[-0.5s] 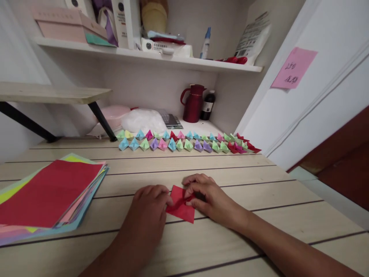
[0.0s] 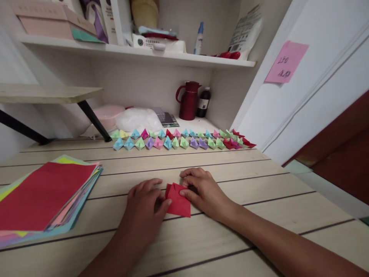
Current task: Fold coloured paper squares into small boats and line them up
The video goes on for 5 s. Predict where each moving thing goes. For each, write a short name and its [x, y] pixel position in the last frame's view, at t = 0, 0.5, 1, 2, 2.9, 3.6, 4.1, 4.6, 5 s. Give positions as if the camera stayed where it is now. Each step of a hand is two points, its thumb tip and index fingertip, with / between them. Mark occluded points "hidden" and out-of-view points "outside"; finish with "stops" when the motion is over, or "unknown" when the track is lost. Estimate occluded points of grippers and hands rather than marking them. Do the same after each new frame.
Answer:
folded red origami paper: [178, 201] [177, 201] [179, 201] [176, 201] [179, 197] [191, 191] [187, 178] [179, 195] [182, 199]
left hand: [166, 200]/[164, 205] [163, 200]/[163, 193] [155, 215]/[178, 202] [164, 183]/[160, 179] [175, 190]/[170, 193] [180, 186]/[179, 189] [183, 186]/[180, 190] [157, 181]/[167, 173] [177, 201]/[183, 199]
right hand: [183, 191]/[185, 191] [182, 189]/[185, 185] [183, 190]/[180, 189] [182, 191]/[183, 184] [181, 192]/[183, 183] [187, 198]/[185, 184] [190, 186]/[187, 181] [185, 191]/[184, 198] [189, 198]/[182, 199]

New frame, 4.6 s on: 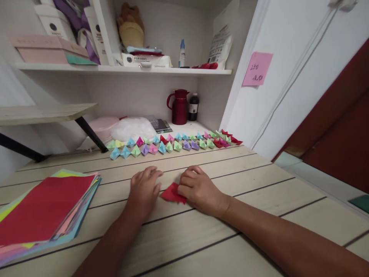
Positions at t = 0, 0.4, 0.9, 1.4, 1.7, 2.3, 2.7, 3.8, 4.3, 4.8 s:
folded red origami paper: [174, 194] [178, 197] [177, 190] [176, 190] [175, 189] [180, 190] [175, 191] [170, 189] [168, 187] [173, 183]
left hand: [154, 184]/[163, 176] [173, 200]/[178, 198] [170, 194]/[173, 201] [169, 191]/[166, 197] [168, 192]/[165, 195] [170, 192]/[176, 189] [170, 193]/[177, 192] [166, 190]/[173, 188] [165, 192]/[171, 182] [166, 181]/[169, 184]
right hand: [179, 190]/[179, 197] [184, 196]/[178, 198] [184, 187]/[185, 189] [179, 187]/[185, 189] [180, 188]/[181, 184] [187, 181]/[185, 182] [180, 196]/[181, 195] [174, 195]/[170, 192] [174, 191]/[169, 189] [174, 186]/[172, 187]

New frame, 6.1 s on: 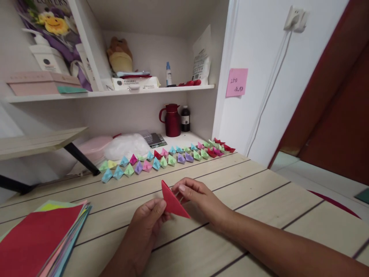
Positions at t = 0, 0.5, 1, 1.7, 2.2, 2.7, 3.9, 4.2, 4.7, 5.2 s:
folded red origami paper: [173, 202] [180, 209] [181, 212] [184, 213] [183, 211] [181, 215] [175, 217] [173, 217] [174, 215] [178, 213]
left hand: [168, 200]/[172, 205] [172, 206]/[177, 209] [172, 207]/[178, 206] [178, 208]/[179, 215] [177, 206]/[179, 213] [176, 205]/[179, 206] [164, 222]/[166, 222] [161, 222]/[168, 212] [167, 223]/[168, 219] [178, 219]/[175, 222]
right hand: [179, 186]/[176, 195] [178, 195]/[176, 204] [178, 196]/[178, 205] [180, 193]/[180, 206] [179, 197]/[177, 200] [180, 214]/[177, 205] [178, 213]/[173, 198] [177, 215]/[175, 211] [181, 207]/[174, 209] [180, 214]/[175, 212]

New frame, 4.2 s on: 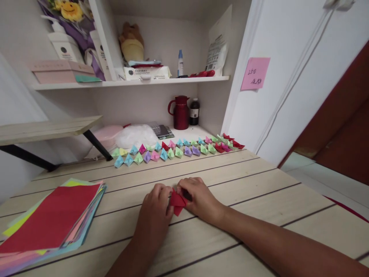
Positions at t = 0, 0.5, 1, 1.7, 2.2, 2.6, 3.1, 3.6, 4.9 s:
left hand: [167, 205]/[173, 197] [172, 207]/[173, 203] [183, 204]/[180, 206] [168, 190]/[166, 190] [172, 195]/[171, 201] [166, 196]/[167, 202] [166, 198]/[168, 193] [175, 205]/[180, 205] [170, 198]/[166, 198]
right hand: [182, 201]/[180, 197] [186, 194]/[180, 196] [184, 200]/[180, 198] [185, 198]/[171, 182] [184, 197]/[172, 183] [182, 198]/[170, 193] [184, 197]/[172, 180] [184, 198]/[171, 183] [181, 198]/[173, 194]

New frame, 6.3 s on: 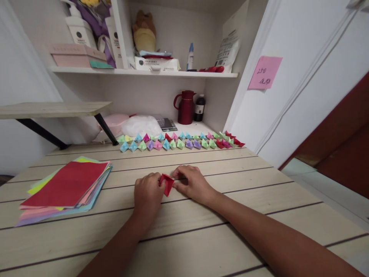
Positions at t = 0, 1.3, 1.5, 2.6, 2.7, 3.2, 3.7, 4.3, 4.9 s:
folded red origami paper: [167, 185] [166, 187] [166, 189] [170, 192] [170, 192] [171, 191] [175, 181] [187, 167] [183, 176]
left hand: [160, 181]/[161, 186] [159, 184]/[158, 193] [160, 185]/[159, 193] [163, 191]/[167, 194] [162, 191]/[167, 193] [162, 192]/[166, 194] [167, 180]/[169, 178] [169, 179]/[165, 169] [172, 182]/[174, 173]
right hand: [175, 185]/[176, 180] [173, 187]/[175, 181] [171, 192]/[173, 183] [178, 192]/[168, 186] [177, 193]/[167, 184] [178, 191]/[172, 181] [175, 179]/[173, 181] [183, 171]/[184, 170] [178, 177]/[177, 178]

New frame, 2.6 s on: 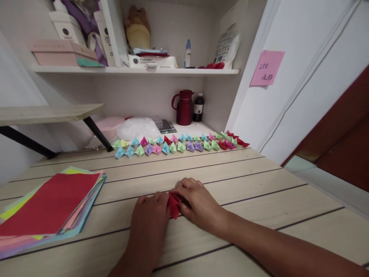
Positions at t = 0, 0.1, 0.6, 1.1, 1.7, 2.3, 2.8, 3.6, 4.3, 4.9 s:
folded red origami paper: [174, 205] [173, 205] [174, 204] [179, 193] [191, 175] [188, 187] [189, 186] [185, 190] [182, 201] [169, 188]
left hand: [164, 205]/[170, 207] [164, 204]/[170, 206] [164, 206]/[169, 207] [169, 192]/[171, 189] [171, 191]/[166, 178] [176, 195]/[177, 184] [173, 193]/[179, 190] [169, 185]/[163, 178] [173, 197]/[177, 192] [157, 185]/[160, 187]
right hand: [182, 204]/[171, 197] [181, 205]/[169, 195] [183, 203]/[175, 191] [178, 190]/[176, 193] [187, 180]/[188, 178] [182, 189]/[180, 189] [181, 187]/[181, 188] [187, 182]/[182, 182] [180, 193]/[179, 191] [187, 185]/[182, 180]

